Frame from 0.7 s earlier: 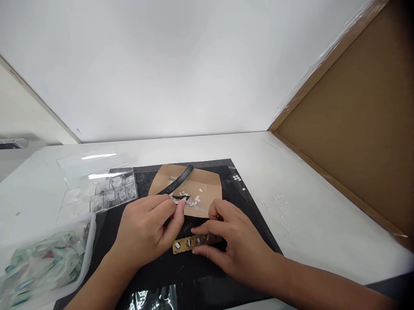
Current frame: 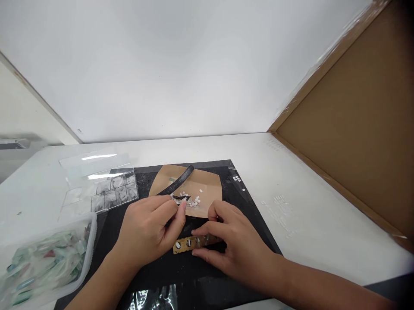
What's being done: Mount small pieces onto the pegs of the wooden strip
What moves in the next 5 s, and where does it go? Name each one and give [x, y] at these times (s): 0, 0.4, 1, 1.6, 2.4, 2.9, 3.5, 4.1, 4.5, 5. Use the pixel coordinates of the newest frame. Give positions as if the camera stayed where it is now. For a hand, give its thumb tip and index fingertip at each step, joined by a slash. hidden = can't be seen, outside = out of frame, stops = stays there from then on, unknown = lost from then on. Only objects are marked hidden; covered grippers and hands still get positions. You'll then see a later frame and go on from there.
left hand: [181, 205]/[168, 226] [179, 203]/[180, 211] [202, 249]/[203, 240] [209, 240]/[205, 246] [210, 241]/[202, 247] [210, 245]/[204, 244] [208, 241]/[204, 244] [208, 240]/[205, 242] [209, 239]/[203, 242] [205, 239]/[205, 243]
right hand: [197, 251]/[194, 235] [210, 213]/[208, 199] [234, 187]/[223, 185] [235, 184]/[229, 184] [225, 242]/[222, 241] [220, 236]/[234, 248] [220, 235]/[233, 247] [222, 240]/[221, 240] [223, 238]/[221, 236] [224, 238]/[221, 236]

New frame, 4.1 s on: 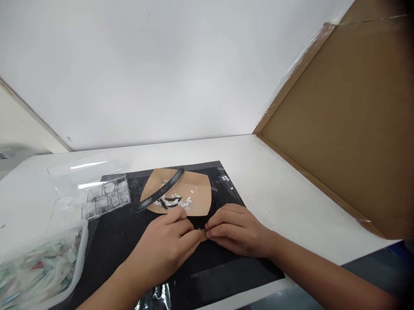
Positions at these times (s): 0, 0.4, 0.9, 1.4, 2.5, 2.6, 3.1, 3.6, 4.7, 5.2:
small metal peg with a clear nail tip: hidden hidden hidden hidden hidden hidden [189, 238] [190, 237] [184, 205] [190, 212]
left hand: [199, 237]/[196, 240] [199, 236]/[194, 239] [196, 236]/[196, 240] [196, 236]/[195, 240] [197, 237]/[196, 238] [197, 236]/[196, 238] [195, 241]/[193, 238] [190, 236]/[191, 241] [181, 208]/[181, 210] [183, 210]/[186, 211]
right hand: [212, 236]/[211, 236] [213, 234]/[211, 232] [214, 234]/[210, 232] [214, 233]/[210, 231] [214, 237]/[208, 230] [214, 237]/[208, 230] [213, 237]/[207, 230] [213, 237]/[207, 229] [214, 239]/[207, 229] [221, 214]/[214, 204]

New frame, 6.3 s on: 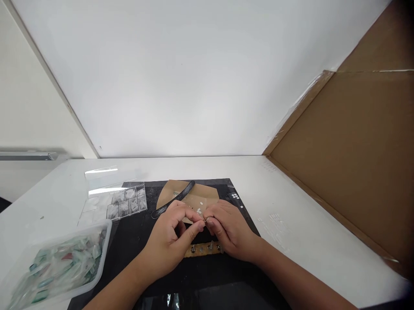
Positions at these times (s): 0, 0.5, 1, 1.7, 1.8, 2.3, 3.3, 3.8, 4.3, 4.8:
small metal peg with a clear nail tip: [205, 221] [207, 225] [205, 223] [207, 225] [207, 228] [214, 224] [220, 210] [213, 215] [211, 212] [214, 211]
left hand: [202, 222]/[201, 226] [203, 225]/[202, 230] [198, 222]/[201, 226] [200, 225]/[202, 234] [201, 225]/[202, 237] [186, 214]/[189, 228] [193, 213]/[194, 215] [190, 210]/[191, 211] [190, 213]/[189, 214] [182, 204]/[191, 198]
right hand: [209, 218]/[207, 229] [210, 219]/[211, 235] [209, 221]/[209, 226] [211, 225]/[211, 236] [212, 225]/[212, 240] [217, 218]/[215, 238] [224, 205]/[220, 222] [217, 209]/[215, 223] [210, 215]/[203, 209] [213, 210]/[199, 201]

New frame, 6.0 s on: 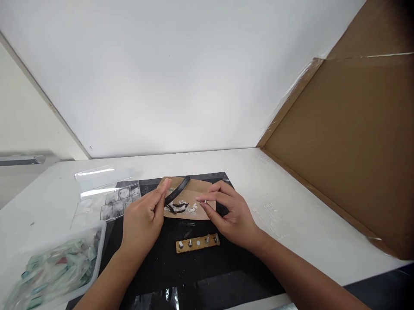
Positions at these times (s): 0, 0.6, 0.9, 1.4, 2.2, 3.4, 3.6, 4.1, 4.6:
small metal peg with a clear nail tip: [204, 202] [204, 203] [204, 203] [204, 204] [203, 206] [197, 243] stops
left hand: [166, 193]/[171, 179] [174, 197]/[172, 198] [166, 192]/[164, 204] [165, 191]/[164, 201] [174, 196]/[175, 195] [187, 243]/[184, 235] [172, 242]/[181, 238] [172, 246]/[180, 242] [174, 248]/[183, 245]
right hand: [204, 203]/[196, 198] [204, 203]/[196, 199] [204, 204]/[196, 201] [204, 205]/[196, 202] [203, 207]/[195, 204] [200, 246]/[195, 236] [205, 245]/[194, 236] [200, 246]/[195, 237] [198, 246]/[196, 236]

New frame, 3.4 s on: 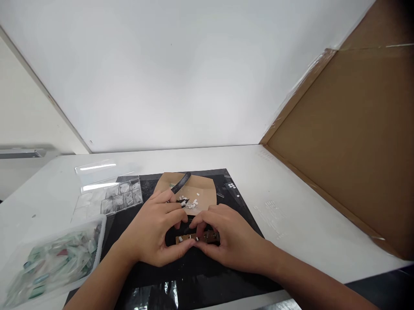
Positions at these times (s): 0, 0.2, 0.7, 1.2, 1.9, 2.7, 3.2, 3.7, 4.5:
left hand: [187, 239]/[184, 231] [171, 237]/[181, 233] [171, 241]/[180, 238] [174, 243]/[183, 240] [171, 244]/[184, 238] [178, 243]/[183, 243] [178, 241]/[183, 244] [177, 242]/[184, 244] [174, 242]/[182, 244]

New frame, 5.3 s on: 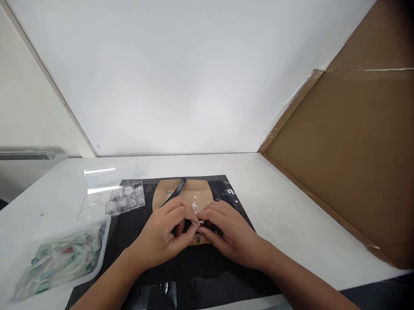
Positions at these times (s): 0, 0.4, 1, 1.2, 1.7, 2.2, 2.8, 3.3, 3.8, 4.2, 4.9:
right hand: [200, 229]/[196, 224] [207, 223]/[205, 236] [209, 225]/[213, 250] [207, 224]/[214, 252] [206, 220]/[210, 243] [208, 221]/[205, 228] [204, 217]/[203, 228] [204, 216]/[204, 229] [202, 216]/[202, 229] [203, 214]/[206, 231] [204, 220]/[203, 231]

